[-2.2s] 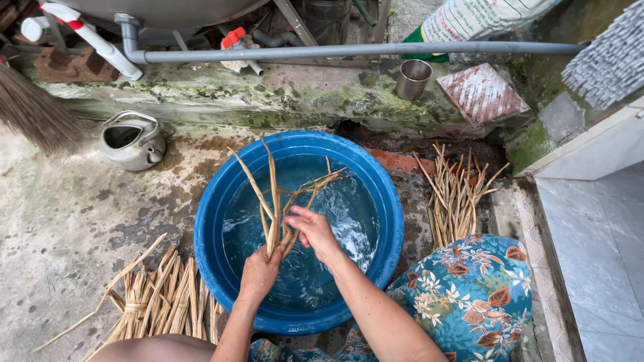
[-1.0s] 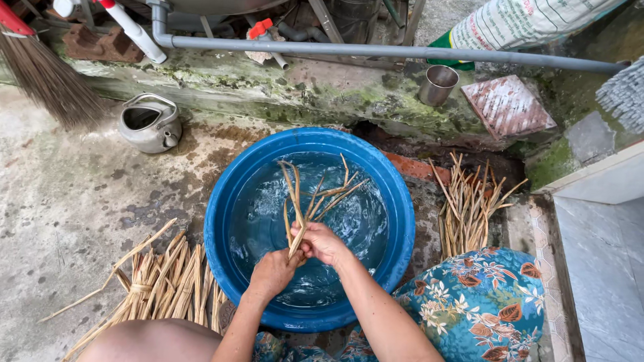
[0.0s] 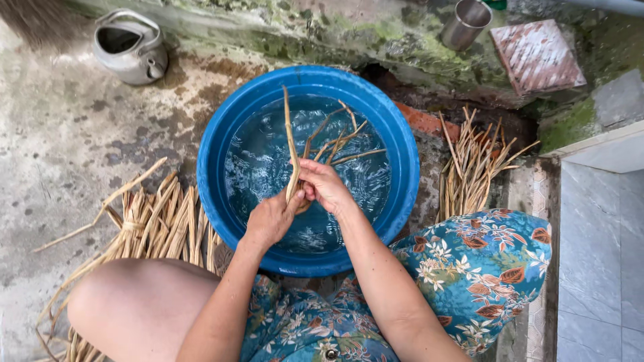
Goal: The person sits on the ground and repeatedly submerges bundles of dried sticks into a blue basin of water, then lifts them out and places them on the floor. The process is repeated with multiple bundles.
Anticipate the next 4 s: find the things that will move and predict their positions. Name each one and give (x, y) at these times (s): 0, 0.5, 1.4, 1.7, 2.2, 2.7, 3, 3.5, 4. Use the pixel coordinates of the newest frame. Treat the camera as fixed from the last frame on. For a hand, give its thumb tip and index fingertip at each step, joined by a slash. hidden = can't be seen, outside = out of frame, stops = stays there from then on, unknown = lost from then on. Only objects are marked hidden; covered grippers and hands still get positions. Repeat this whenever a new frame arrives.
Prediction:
bundle of dried stalks: (305, 166) (311, 167) (310, 171) (334, 188) (258, 155) (287, 170) (285, 169) (319, 184) (281, 167)
left hand: (298, 194)/(294, 191) (307, 206)/(299, 218) (295, 208)/(292, 207) (299, 227)/(303, 229) (206, 172)/(222, 177) (279, 189)/(291, 191) (277, 188)/(283, 198) (314, 228)/(312, 244) (261, 196)/(272, 214)
right hand: (296, 168)/(287, 159) (296, 170)/(287, 169) (292, 178)/(294, 187) (357, 163)/(355, 165) (389, 154)/(388, 156) (329, 151)/(329, 151) (313, 165)/(314, 163) (320, 178)/(316, 185) (361, 156)/(348, 164)

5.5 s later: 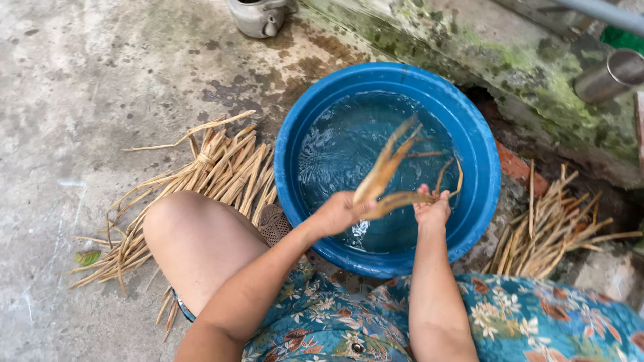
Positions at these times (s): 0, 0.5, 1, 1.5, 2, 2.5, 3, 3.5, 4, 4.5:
bundle of dried stalks: (387, 176) (363, 163) (387, 164) (357, 151) (346, 140) (390, 167) (400, 144) (380, 159) (376, 176) (368, 152)
left hand: (375, 205)/(373, 210) (374, 222)/(364, 208) (360, 198)/(345, 206) (363, 133)/(360, 136) (334, 121)/(341, 122) (393, 178)/(397, 183) (381, 166)/(375, 145) (379, 173)/(374, 171) (374, 191)/(378, 187) (363, 166)/(361, 156)
right hand: (450, 182)/(430, 183) (361, 190)/(363, 188) (368, 201)/(367, 201) (378, 192)/(376, 183) (398, 172)/(396, 168) (419, 154)/(411, 148) (372, 161)/(374, 155) (422, 156)/(403, 163) (427, 171)/(417, 172) (405, 160)/(387, 164)

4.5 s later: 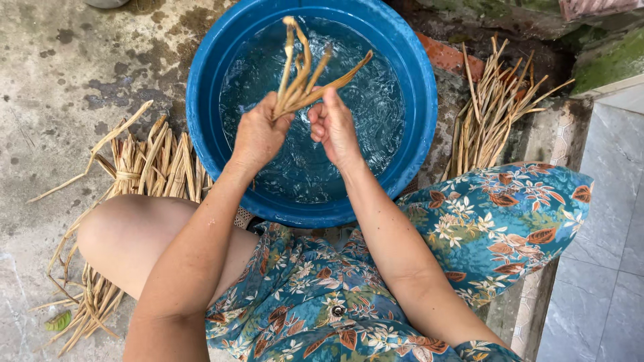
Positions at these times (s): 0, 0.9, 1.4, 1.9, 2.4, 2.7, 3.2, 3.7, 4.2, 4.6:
bundle of dried stalks: (292, 99) (307, 122) (322, 134) (313, 143) (303, 137) (271, 105) (266, 112) (289, 128) (297, 116) (299, 122)
left hand: (293, 117)/(287, 106) (304, 130)/(305, 132) (300, 147)/(296, 144) (321, 175)/(313, 168) (291, 150)/(278, 144) (264, 112)/(256, 84) (287, 166)/(285, 153) (308, 158)/(299, 165) (302, 121)/(301, 133) (297, 147)/(290, 153)
right hand: (335, 93)/(319, 104) (321, 103)/(306, 105) (399, 95)/(375, 91) (312, 117)/(304, 113) (368, 93)/(372, 84) (369, 123)/(386, 125) (322, 133)/(339, 106) (331, 177)/(332, 176) (311, 148)/(307, 144) (312, 160)/(310, 159)

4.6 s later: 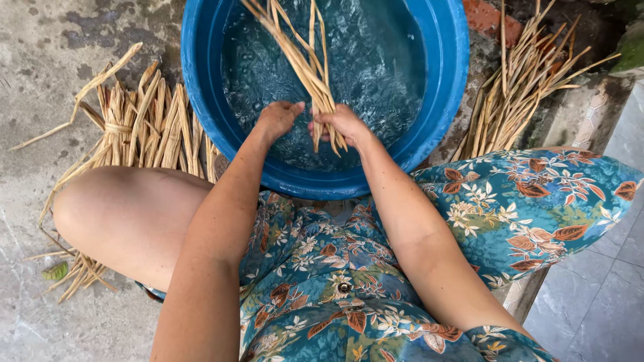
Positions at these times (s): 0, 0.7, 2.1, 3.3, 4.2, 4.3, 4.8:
bundle of dried stalks: (307, 75) (281, 70) outside hidden hidden hidden hidden
left hand: (303, 104)/(294, 110) (301, 77)/(300, 81) outside (85, 144)/(74, 139) (224, 213)/(216, 211) (221, 211)/(212, 210) (80, 204)/(74, 188)
right hand: (319, 121)/(316, 119) (283, 121)/(291, 133) (488, 84)/(494, 77) (475, 186)/(480, 184) (509, 14)/outside (506, 18)/(508, 2) (485, 52)/(481, 34)

